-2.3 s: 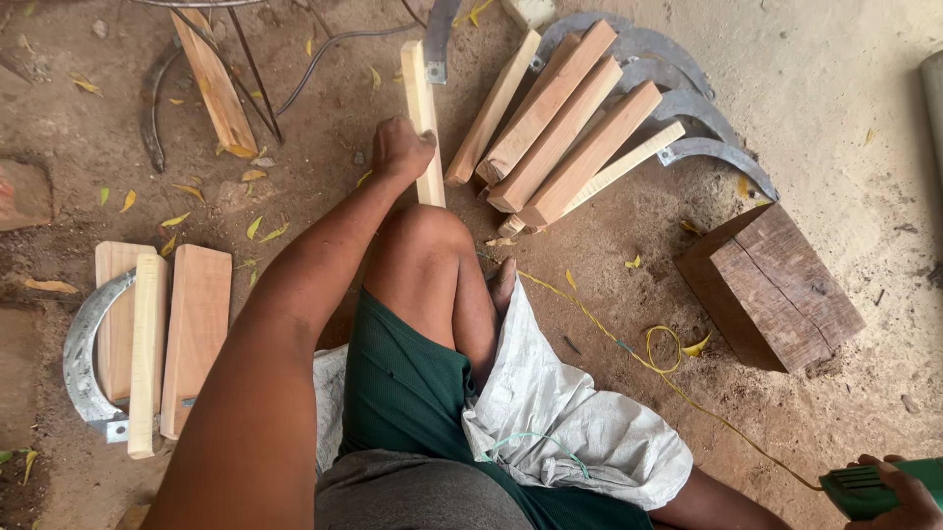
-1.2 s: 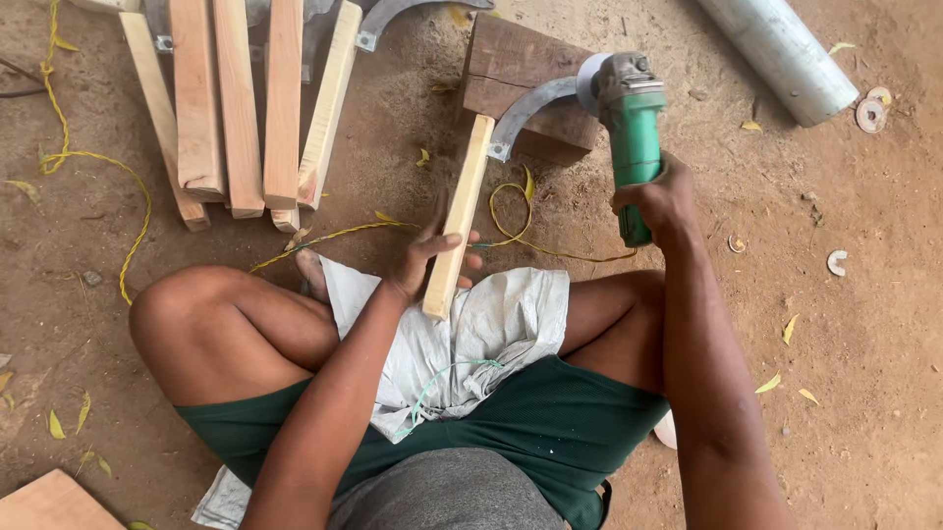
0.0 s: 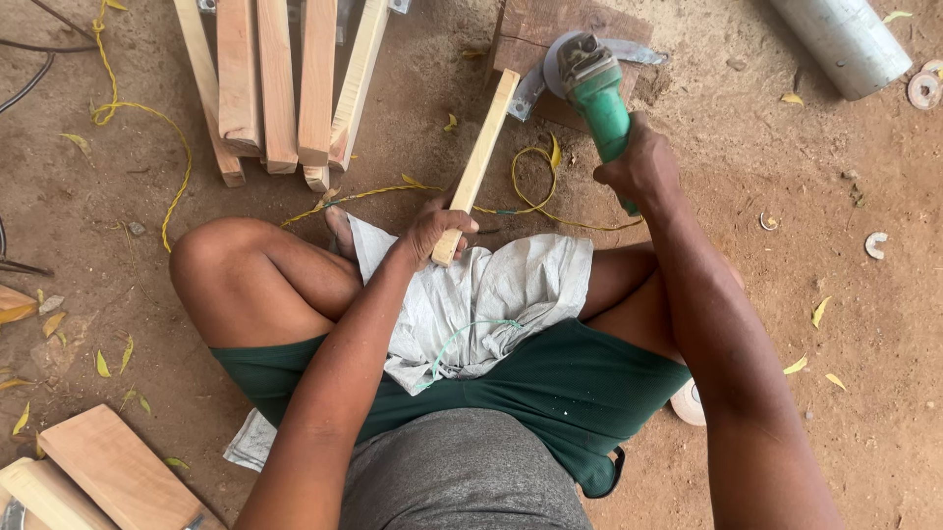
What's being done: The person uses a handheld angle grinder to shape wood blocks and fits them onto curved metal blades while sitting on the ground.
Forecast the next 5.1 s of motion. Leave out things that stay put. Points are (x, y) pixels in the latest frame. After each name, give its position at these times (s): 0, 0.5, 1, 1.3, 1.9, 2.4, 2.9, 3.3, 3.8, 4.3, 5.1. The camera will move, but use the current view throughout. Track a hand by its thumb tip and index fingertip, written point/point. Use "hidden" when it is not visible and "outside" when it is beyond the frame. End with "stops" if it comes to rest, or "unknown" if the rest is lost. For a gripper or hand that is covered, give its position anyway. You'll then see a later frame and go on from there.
green angle grinder: (601, 112) (590, 104) (586, 98) (583, 104) (586, 84) (597, 84) (593, 111) (611, 106) (600, 101) (608, 87) (631, 75)
left hand: (470, 227)/(473, 202) (470, 229)/(473, 195) (468, 228)/(470, 204) (467, 230)/(469, 199) (468, 230)/(467, 186) (471, 231)/(477, 205) (473, 226)/(475, 197) (471, 224)/(474, 187) (471, 234)/(461, 175) (475, 244)/(459, 180) (477, 251)/(456, 180)
right hand: (603, 173)/(624, 131) (599, 161)/(618, 122) (597, 159)/(616, 117) (600, 156)/(616, 114) (607, 134)/(625, 90) (609, 144)/(627, 102) (604, 159)/(623, 118) (606, 149)/(628, 112) (603, 150)/(622, 112) (604, 145)/(628, 108) (619, 119)/(649, 71)

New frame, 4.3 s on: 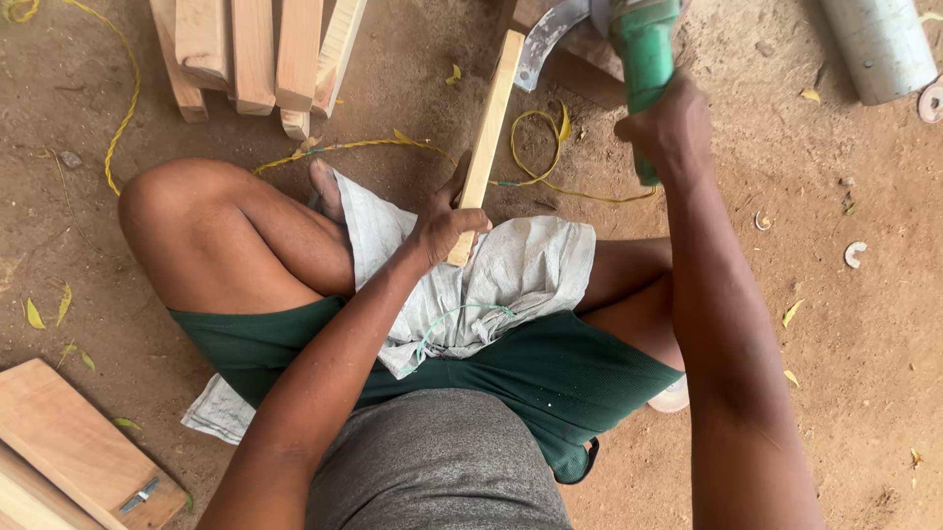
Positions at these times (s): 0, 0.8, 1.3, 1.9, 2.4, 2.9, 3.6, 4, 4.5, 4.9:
green angle grinder: (647, 62) (676, 54) (676, 64) (711, 66) (537, 75) (356, 48) (396, 69) (317, 30) (359, 36) (399, 58)
curved metal blade on pale wooden base: (492, 124) (501, 127) (436, 94) outside stops
sanding disc with printed back: (670, 397) (670, 397) (670, 397) (670, 397) (670, 397) (670, 397) (702, 369) (692, 389) (714, 418) (704, 428)
left hand: (482, 224)/(470, 146) (484, 232)/(468, 145) (458, 190)/(455, 151) (601, 44)/outside (526, 85)/(517, 56) (370, 4)/(367, 6) (405, 91)/(402, 76) outside outside (412, 26)/(401, 15)
right hand: (630, 127)/(663, 90) (653, 103)/(697, 52) (642, 105)/(674, 62) (671, 88)/(707, 61) (501, 164)/(613, 85) (736, 451)/(756, 448) (623, 353)/(694, 350) (621, 375)/(691, 377) (660, 409)/(698, 415) (675, 427)/(692, 421)

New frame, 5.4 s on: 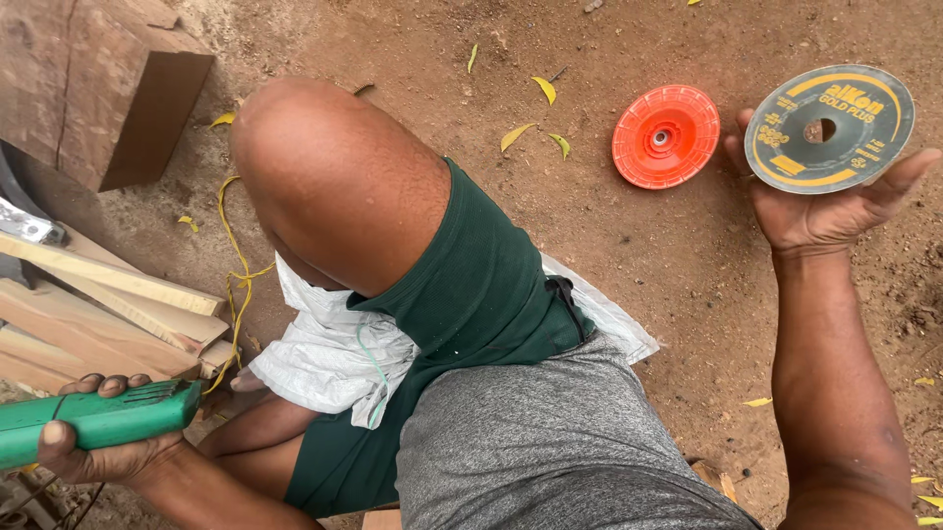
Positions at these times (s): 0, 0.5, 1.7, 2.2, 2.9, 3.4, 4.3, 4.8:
green angle grinder: (81, 423) (21, 445) (48, 422) (57, 420) (61, 412) (80, 413) (112, 410) (110, 407)
sanding disc with printed back: (827, 130) (745, 124) (368, 93) (626, 109) (643, 193) stops
small metal flange nut: (636, 104) (636, 104) (636, 104) (636, 104) (712, 184) (723, 180) (689, 138) (712, 145)
left hand: (59, 430)/(89, 402) (55, 448)/(79, 413) (106, 422)/(126, 390) (121, 412)/(138, 380) (106, 409)/(119, 374) (115, 413)/(120, 382) (130, 410)/(138, 378) (131, 407)/(140, 375)
right hand: (921, 166)/(830, 91) (730, 132)/(729, 120) (398, 148)/(398, 118) (637, 122)/(650, 93) (686, 191)/(728, 141) (703, 184)/(728, 166) (711, 134)/(713, 129) (709, 126)/(721, 114)

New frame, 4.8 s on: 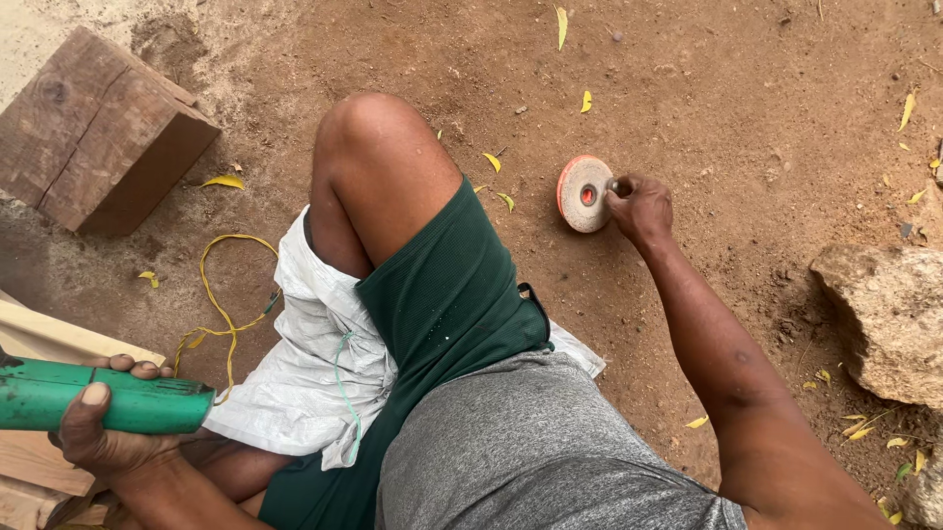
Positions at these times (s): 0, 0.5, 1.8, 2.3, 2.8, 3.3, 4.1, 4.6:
green angle grinder: (74, 399) (72, 398) (29, 278) (119, 173) (97, 85) (115, 88) (121, 89) (202, 96)
curved metal blade on pale wooden base: (66, 337) (66, 337) (66, 337) (66, 337) (109, 324) (107, 351) (215, 334) (230, 327)
small metal flange nut: (613, 185) (592, 197) stops
left hand: (101, 397)/(111, 374) (108, 393)/(116, 373) (120, 290)/(120, 265) (163, 239)/(192, 232) (174, 343)/(154, 353) (147, 393)/(119, 350) (279, 361)/(288, 346) (280, 355)/(299, 345)
right hand: (610, 195)/(616, 188) (576, 222)/(617, 184) (144, 324)/(125, 277) (188, 245)/(183, 219) (163, 172)/(154, 141) (159, 164)/(148, 115) (197, 152)/(182, 107) (262, 149)/(252, 101)

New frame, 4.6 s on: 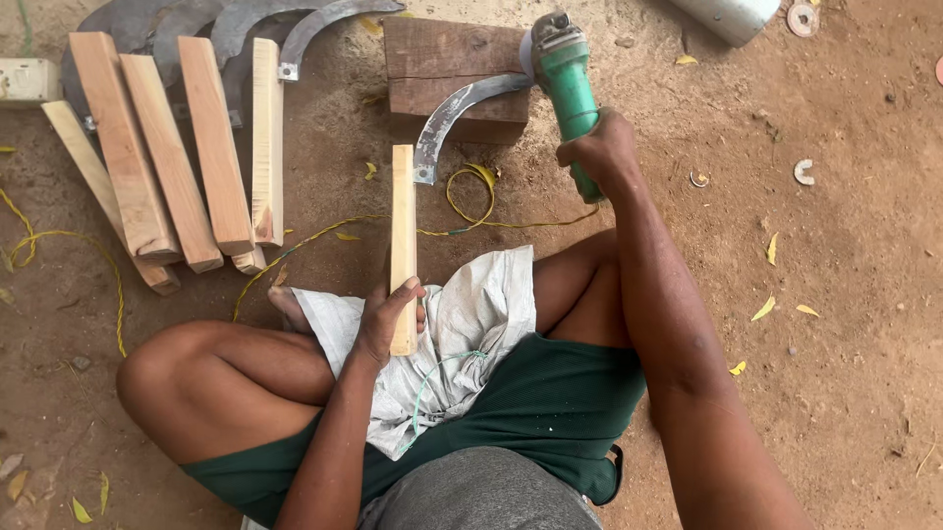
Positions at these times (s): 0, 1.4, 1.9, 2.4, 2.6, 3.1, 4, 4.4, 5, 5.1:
green angle grinder: (569, 96) (535, 102) (541, 99) (530, 109) (534, 114) (517, 115) (495, 136) (502, 139) (495, 103) (515, 93)
curved metal blade on pale wooden base: (404, 228) (405, 252) (401, 245) (386, 255) (388, 260) (385, 250) (385, 235) (381, 230) (405, 226) (404, 226)
left hand: (414, 283)/(418, 286) (456, 295)/(425, 247) (461, 293)/(440, 256) (458, 297)/(422, 242) (457, 302)/(424, 246) (451, 294)/(431, 243) (419, 272)/(422, 269) (410, 270)/(416, 259) (417, 279)/(417, 268) (418, 284)/(417, 266)
right hand: (561, 159)/(583, 128) (535, 164)/(550, 118) (540, 159)/(560, 112) (537, 167)/(552, 120) (534, 164)/(551, 120) (527, 177)/(542, 130) (512, 197)/(519, 138) (516, 203)/(522, 144) (514, 168)/(525, 100) (522, 156)/(539, 82)

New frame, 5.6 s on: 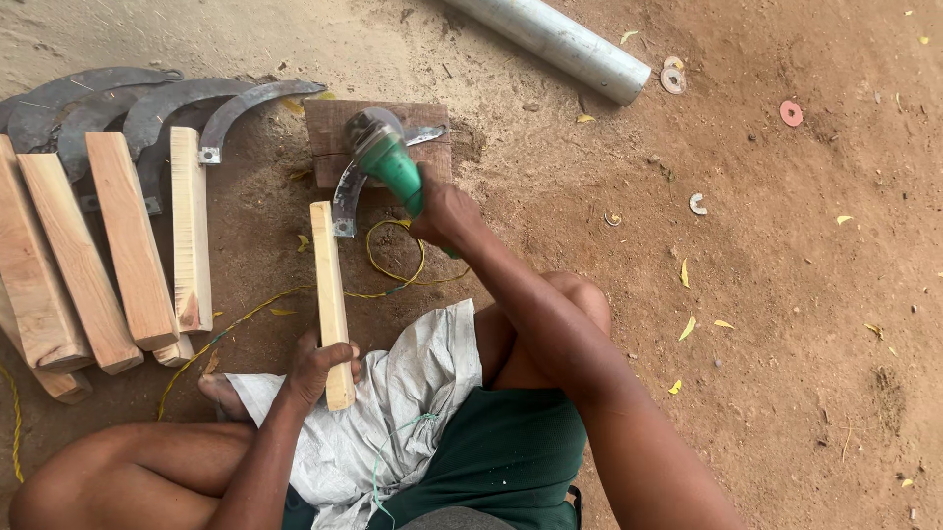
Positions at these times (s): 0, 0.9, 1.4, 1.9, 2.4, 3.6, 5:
green angle grinder: (398, 169) (456, 155) (457, 148) (437, 147) (426, 140) (381, 182) (438, 148)
left hand: (350, 348)/(352, 343) (348, 353)/(333, 303) (366, 348)/(327, 282) (368, 348)/(328, 287) (363, 347)/(328, 287) (360, 339)/(324, 276) (341, 350)/(326, 298)
right hand: (427, 223)/(422, 175) (457, 211)/(471, 172) (459, 200)/(475, 168) (452, 198)/(466, 166) (434, 194)/(450, 161) (426, 231)/(421, 187) (442, 198)/(455, 158)

